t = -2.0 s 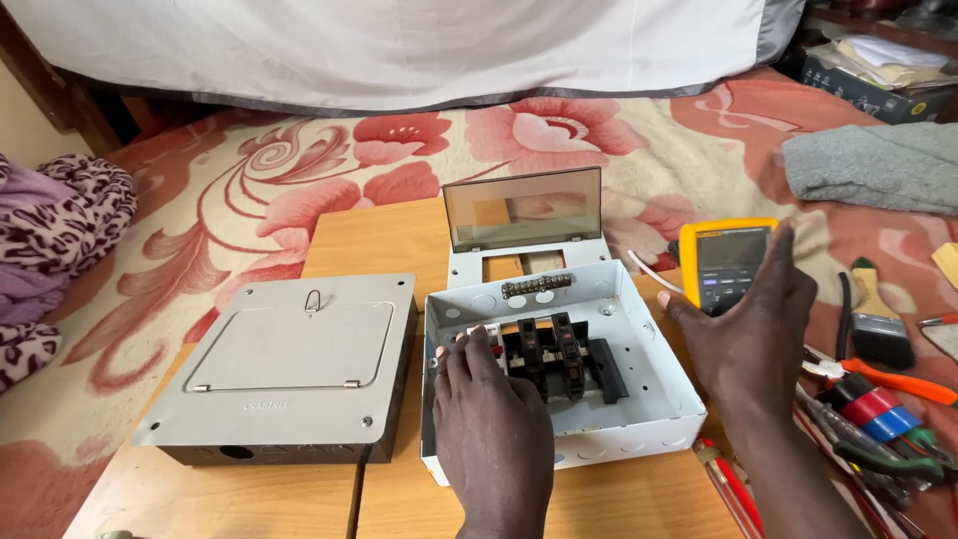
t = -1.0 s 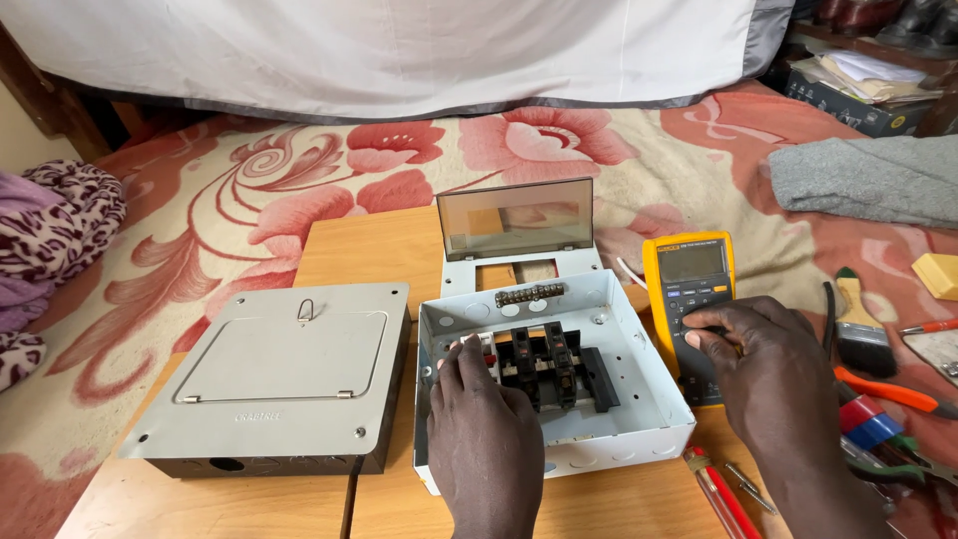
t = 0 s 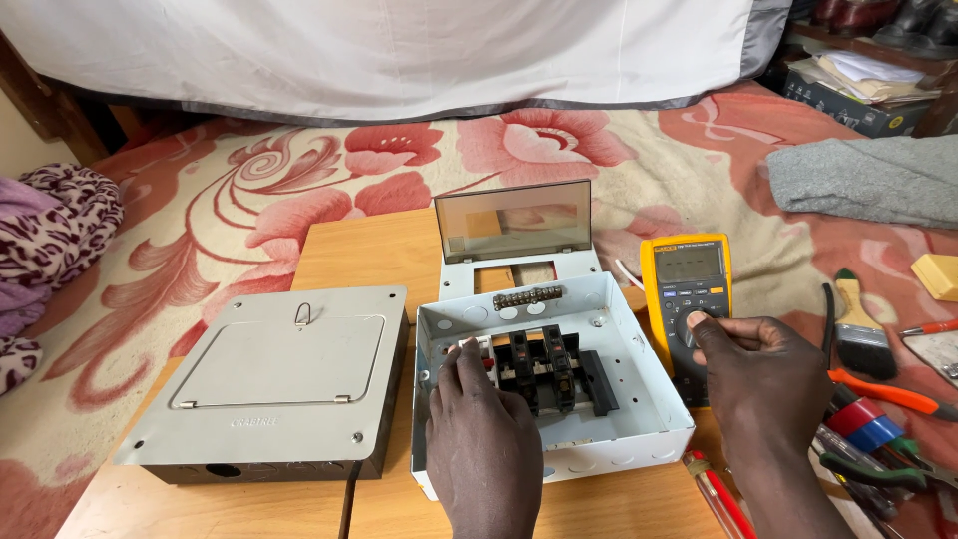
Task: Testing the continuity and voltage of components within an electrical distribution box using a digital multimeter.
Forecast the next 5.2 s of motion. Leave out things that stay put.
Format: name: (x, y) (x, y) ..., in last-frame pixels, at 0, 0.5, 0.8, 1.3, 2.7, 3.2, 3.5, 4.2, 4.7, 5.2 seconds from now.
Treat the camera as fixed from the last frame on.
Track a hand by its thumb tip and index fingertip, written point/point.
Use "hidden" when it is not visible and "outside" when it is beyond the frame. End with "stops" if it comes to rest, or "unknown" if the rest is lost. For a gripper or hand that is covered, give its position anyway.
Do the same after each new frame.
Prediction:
yellow digital multimeter: (690, 311) (689, 312) (691, 316) (676, 310) (412, 277) (368, 281) (337, 274) (425, 279) (391, 281) (363, 279)
red test lead with probe: hidden hidden (773, 440) (773, 440) (570, 408) (569, 380) (568, 405) (547, 304) (520, 449) (486, 414)
black test lead with probe: hidden hidden (750, 428) (750, 428) (565, 420) (566, 403) (564, 416) (539, 321) (544, 462) (497, 468)
left hand: (490, 403)/(479, 353) (489, 405)/(482, 359) (489, 404)/(477, 353) (491, 403)/(479, 354) (428, 319)/(435, 306) (387, 315)/(410, 305) (362, 317)/(372, 310) (454, 323)/(460, 284) (426, 317)/(447, 307) (392, 314)/(421, 295)
right hand: (695, 313)/(706, 330) (698, 312)/(704, 326) (715, 327)/(747, 337) (686, 325)/(691, 328) (549, 417)/(537, 405) (522, 332)/(535, 369) (557, 425)/(551, 431) (551, 288)/(540, 280) (514, 429)/(522, 439) (488, 415)/(479, 419)

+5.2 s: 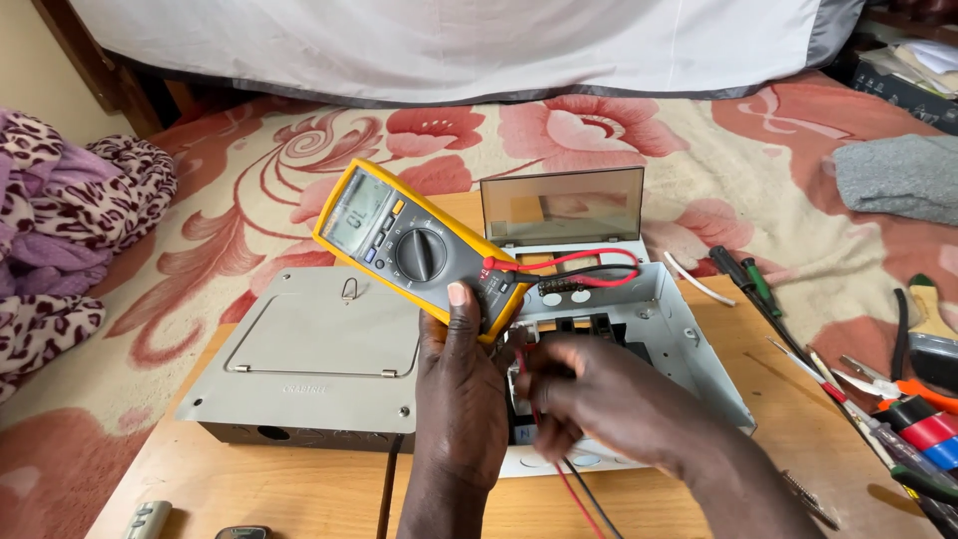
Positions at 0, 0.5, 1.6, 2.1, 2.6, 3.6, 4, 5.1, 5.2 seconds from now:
yellow digital multimeter: (419, 253) (462, 251) (514, 255) (708, 191) (834, 220) (726, 279) (707, 279) stops
red test lead with probe: (536, 397) (650, 324) (612, 504) (621, 321) (592, 316) (605, 336) (523, 373) (600, 394) (576, 397)
black test lead with probe: (561, 449) (642, 332) (568, 475) (552, 467) (607, 315) (626, 323) (578, 440) (575, 349) (575, 349)
left hand: (449, 289)/(475, 273) (495, 294)/(508, 280) (529, 300)/(539, 302) (527, 313)/(519, 303) (518, 325)/(503, 312) (564, 357)/(599, 343) (533, 336)/(540, 301) (591, 355)/(575, 347) (596, 368)/(590, 370)
right hand: (536, 399)/(526, 402) (601, 276)/(606, 282) (540, 306)/(522, 298) (734, 248)/(700, 216) (814, 239)/(817, 231) (727, 297)/(739, 272) (602, 321)/(592, 343) (582, 276)/(566, 289) (575, 275)/(556, 291)

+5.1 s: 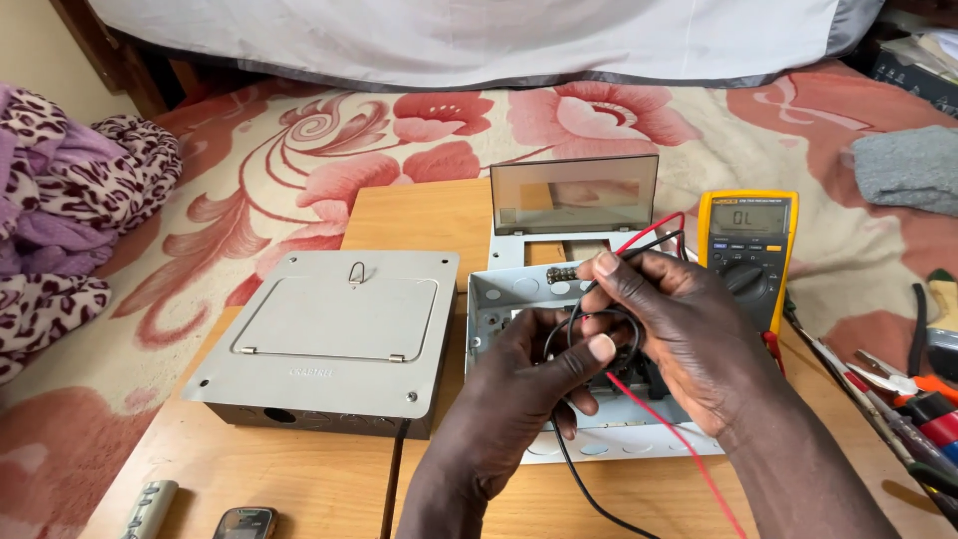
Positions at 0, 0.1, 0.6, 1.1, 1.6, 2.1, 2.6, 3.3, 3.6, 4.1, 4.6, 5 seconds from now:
red test lead with probe: (617, 383) (592, 386) (593, 321) (529, 283) (554, 359) (604, 348) (594, 335) (550, 471) (551, 468) (562, 453) (661, 382) (651, 381)
black test lead with probe: (591, 337) (592, 337) (608, 302) (551, 270) (569, 370) (633, 363) (626, 353) (561, 329) (596, 352) (614, 343) (699, 263) (674, 392)
left hand: (609, 343)/(590, 335) (614, 357)/(607, 359) (572, 333)/(591, 403) (449, 321)/(497, 351) (527, 296)/(563, 324) (533, 290)/(609, 304) (646, 392)/(678, 382) (532, 297)/(561, 312) (522, 294)/(551, 306) (526, 299)/(554, 303) (560, 294)/(630, 322) (610, 365)/(692, 346)
right hand: (601, 262)/(582, 276) (594, 261)/(573, 278) (665, 241)/(645, 259) (687, 248)/(663, 258) (611, 278)/(582, 326) (601, 280)/(583, 304) (628, 229)/(603, 251) (576, 356)/(581, 396) (619, 404)/(603, 388) (649, 391)/(637, 400) (702, 269)/(661, 319) (681, 191)/(650, 222)

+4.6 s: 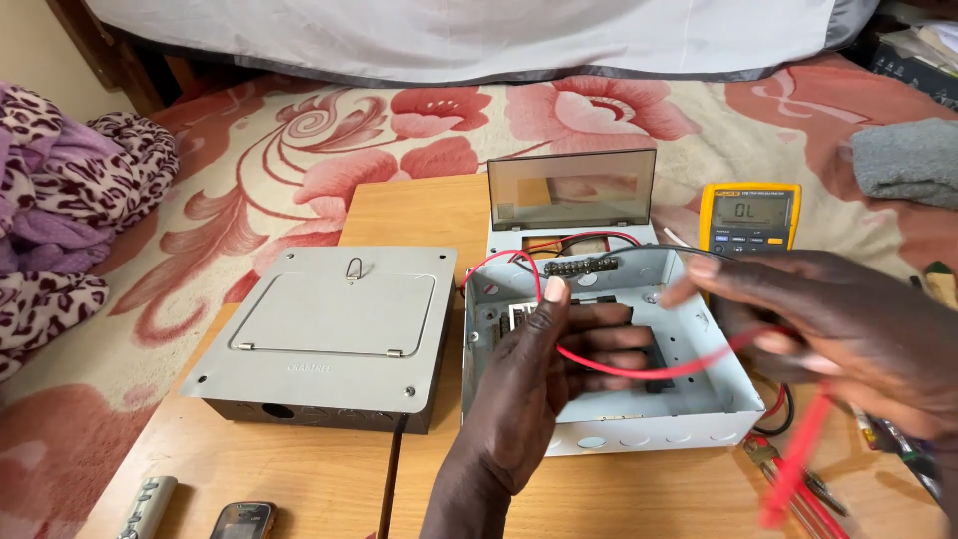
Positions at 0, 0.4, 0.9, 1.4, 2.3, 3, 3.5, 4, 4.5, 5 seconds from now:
open white distribution box: (608, 353) (608, 353) (608, 353) (608, 353) (601, 353) (600, 383) (612, 399) (604, 408) stops
red test lead with probe: (659, 373) (648, 372) (561, 285) (493, 310) (458, 292) (479, 317) (489, 328) (537, 310) (493, 315) (463, 307)
black test lead with probe: (696, 255) (671, 382) (554, 397) (560, 314) (484, 324) (500, 326) (509, 330) (567, 368) (596, 316) (559, 339)
left hand: (557, 285)/(627, 314) (606, 355)/(689, 337) (562, 293)/(588, 292) (485, 283)/(502, 276) (452, 270)/(499, 287) (470, 275)/(513, 293) (473, 276)/(524, 288) (561, 303)/(562, 353) (496, 282)/(538, 271) (468, 287)/(492, 309)
right hand: (699, 260)/(658, 310) (678, 181)/(647, 213) (656, 216)/(583, 289) (547, 304)/(550, 338) (570, 404)/(592, 422) (575, 474)/(589, 458) (624, 506)/(614, 485) (576, 352)/(575, 350) (583, 316)/(591, 341) (550, 361)/(548, 344)

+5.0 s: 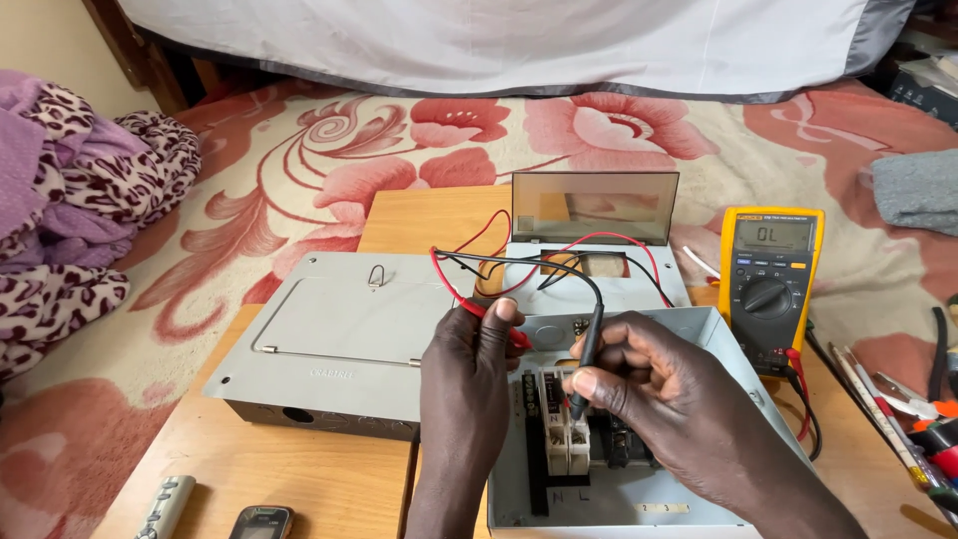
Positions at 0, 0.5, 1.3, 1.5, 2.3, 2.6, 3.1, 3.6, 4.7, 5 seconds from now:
red test lead with probe: (494, 320) (511, 331) (512, 322) (523, 322) (553, 325) (554, 326) (553, 322) (550, 322) (566, 327) (564, 327)
black test lead with probe: (588, 356) (604, 345) (599, 417) (600, 413) (603, 405) (601, 407) (587, 416) (572, 426) (595, 416) (595, 416)
left hand: (501, 301)/(521, 324) (521, 303)/(533, 350) (533, 311)/(543, 326) (532, 308)/(545, 328) (565, 324)/(559, 353) (567, 330)/(563, 355) (556, 333)/(570, 340) (568, 314)/(573, 350) (582, 342)/(566, 356) (584, 344)/(571, 363)
right hand: (580, 378)/(577, 361) (598, 356)/(604, 352) (589, 438)/(586, 433) (589, 433)/(586, 430) (589, 427)/(584, 424) (589, 431)/(581, 426) (575, 439)/(585, 431) (571, 454)/(585, 439) (578, 445)/(582, 439) (579, 447)/(583, 439)

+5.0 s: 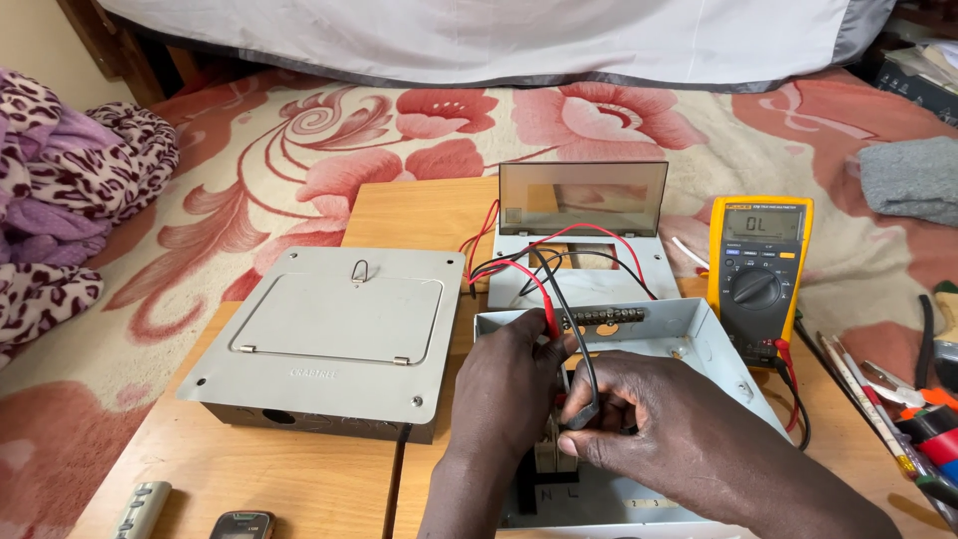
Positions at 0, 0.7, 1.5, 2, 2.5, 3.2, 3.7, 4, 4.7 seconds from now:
red test lead with probe: (551, 322) (555, 322) (535, 316) (519, 306) (524, 295) (548, 303) (551, 316) (597, 330) (577, 325)
black test lead with probe: (582, 413) (582, 413) (601, 395) (581, 402) (568, 407) (549, 433) (580, 432) (582, 422) (565, 425)
left hand: (571, 339)/(558, 359) (567, 326)/(554, 360) (555, 312)/(550, 341) (536, 301)/(547, 312) (522, 282)/(548, 274) (573, 304)/(599, 286) (578, 323)/(596, 284) (561, 342)/(611, 328) (556, 447)/(565, 428)
right hand: (566, 445)/(569, 437) (568, 445)/(571, 436) (576, 423)/(561, 419) (571, 433)/(556, 427) (549, 445)/(576, 426) (571, 366)/(561, 315) (568, 358)/(558, 379) (586, 341)/(591, 352) (568, 335)/(572, 336)

